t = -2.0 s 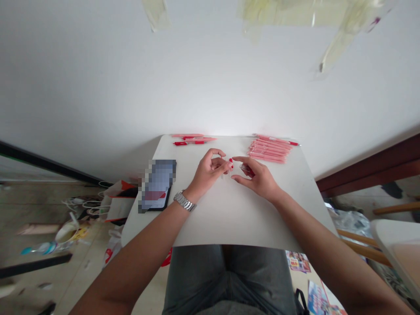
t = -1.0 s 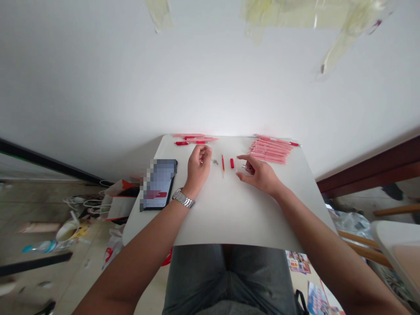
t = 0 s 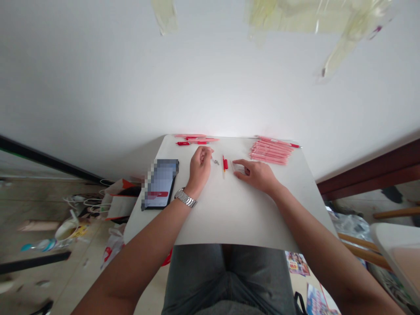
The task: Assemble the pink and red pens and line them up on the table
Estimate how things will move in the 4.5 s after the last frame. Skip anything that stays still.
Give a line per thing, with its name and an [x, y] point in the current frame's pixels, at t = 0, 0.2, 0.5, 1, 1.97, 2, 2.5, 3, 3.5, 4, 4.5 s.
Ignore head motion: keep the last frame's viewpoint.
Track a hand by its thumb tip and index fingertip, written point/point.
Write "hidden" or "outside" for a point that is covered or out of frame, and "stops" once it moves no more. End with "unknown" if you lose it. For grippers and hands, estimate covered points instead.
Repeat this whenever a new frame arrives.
clear pen barrel with red clip: [243, 169] [242, 169] [242, 169] [243, 168] [241, 169] [241, 169] [242, 167] [241, 160] [242, 158] [242, 159] [246, 159]
left hand: [211, 148]/[213, 154] [210, 148]/[212, 154] [210, 148]/[212, 154] [211, 148]/[212, 154] [235, 167]/[235, 164] [235, 167]/[235, 164] [233, 166]/[234, 164] [230, 162]/[229, 160] [232, 165]/[232, 163] [228, 161]/[229, 160] [213, 152]/[214, 153]
right hand: [237, 173]/[234, 163] [236, 173]/[235, 165] [236, 174]/[235, 166] [239, 170]/[237, 164] [239, 171]/[236, 169] [239, 171]/[236, 170] [239, 171]/[235, 167] [244, 162]/[244, 157] [252, 156]/[253, 155] [253, 155]/[254, 156] [255, 154]/[257, 155]

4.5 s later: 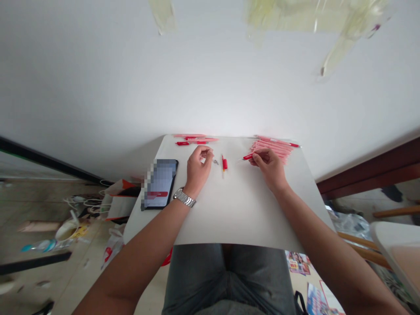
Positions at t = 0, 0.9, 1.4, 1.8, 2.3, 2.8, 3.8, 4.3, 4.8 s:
right hand: [254, 153]/[256, 154] [252, 154]/[255, 153] [256, 152]/[258, 152] [254, 154]/[256, 153] [254, 154]/[254, 151] [256, 153]/[256, 151] [251, 160]/[253, 159] [249, 166]/[248, 163] [247, 167]/[247, 165]

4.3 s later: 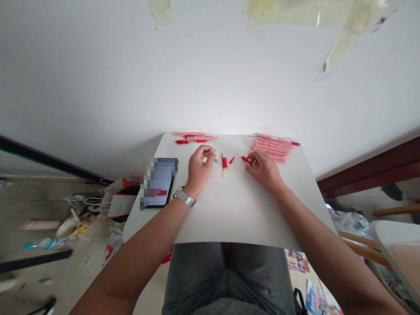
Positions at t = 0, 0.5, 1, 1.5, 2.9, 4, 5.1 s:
right hand: [249, 165]/[248, 161] [247, 165]/[247, 163] [248, 163]/[249, 162] [257, 153]/[259, 158] [272, 176]/[266, 171] [241, 165]/[241, 160] [250, 154]/[254, 159]

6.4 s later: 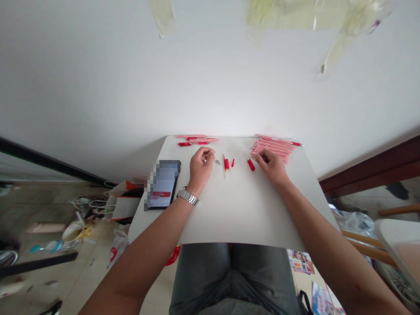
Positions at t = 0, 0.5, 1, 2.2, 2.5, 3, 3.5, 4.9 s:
clear pen barrel with red clip: [250, 163] [250, 161] [250, 161] [250, 158] [249, 158] [249, 158] [250, 158] [250, 154]
left hand: [213, 152]/[214, 154] [213, 152]/[215, 154] [213, 152]/[215, 154] [236, 170]/[240, 164] [235, 169]/[239, 163] [234, 170]/[238, 163] [234, 170]/[238, 162] [231, 161]/[233, 154]
right hand: [256, 155]/[260, 162] [248, 165]/[255, 163] [249, 164]/[254, 164] [250, 161]/[255, 162] [250, 161]/[255, 162] [250, 162]/[255, 162] [250, 162]/[255, 162] [250, 158]/[254, 160]

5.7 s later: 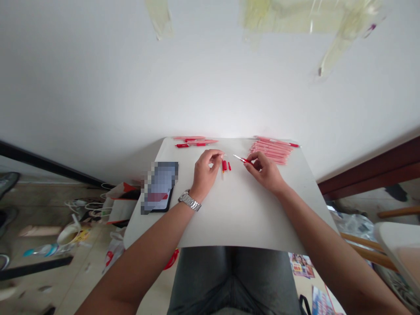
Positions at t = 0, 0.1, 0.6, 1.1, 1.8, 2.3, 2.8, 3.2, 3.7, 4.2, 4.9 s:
small red pen plunger: [230, 166] [230, 166] [230, 166] [230, 166] [230, 166] [230, 166] [229, 166] [231, 167] [236, 170] [236, 172] [229, 157]
left hand: [223, 156]/[224, 155] [222, 157]/[224, 155] [225, 159]/[227, 157] [227, 160]/[230, 158] [227, 160]/[230, 157] [226, 161]/[230, 159] [230, 167]/[230, 161] [232, 170]/[232, 167] [236, 174]/[237, 171] [235, 174]/[232, 172] [226, 159]/[225, 159]

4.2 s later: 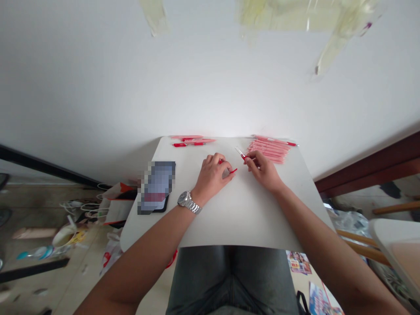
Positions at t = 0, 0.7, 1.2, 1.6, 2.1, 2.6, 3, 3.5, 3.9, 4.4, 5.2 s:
small red pen plunger: [234, 171] [226, 156] [222, 154] [224, 154] [227, 158] [228, 158] hidden hidden hidden hidden hidden
left hand: [233, 174]/[230, 171] [224, 159]/[223, 159] [219, 153]/[219, 151] [221, 154]/[217, 153] [225, 158]/[221, 157] [226, 159]/[225, 157] [223, 157]/[223, 156] [219, 157]/[222, 156] [218, 161]/[221, 158] [210, 165]/[213, 160] [218, 168]/[221, 160]
right hand: [245, 159]/[247, 161] [245, 159]/[247, 161] [244, 161]/[246, 162] [242, 163]/[243, 163] [240, 165]/[241, 165] [240, 166]/[240, 166] [246, 157]/[245, 161] stops

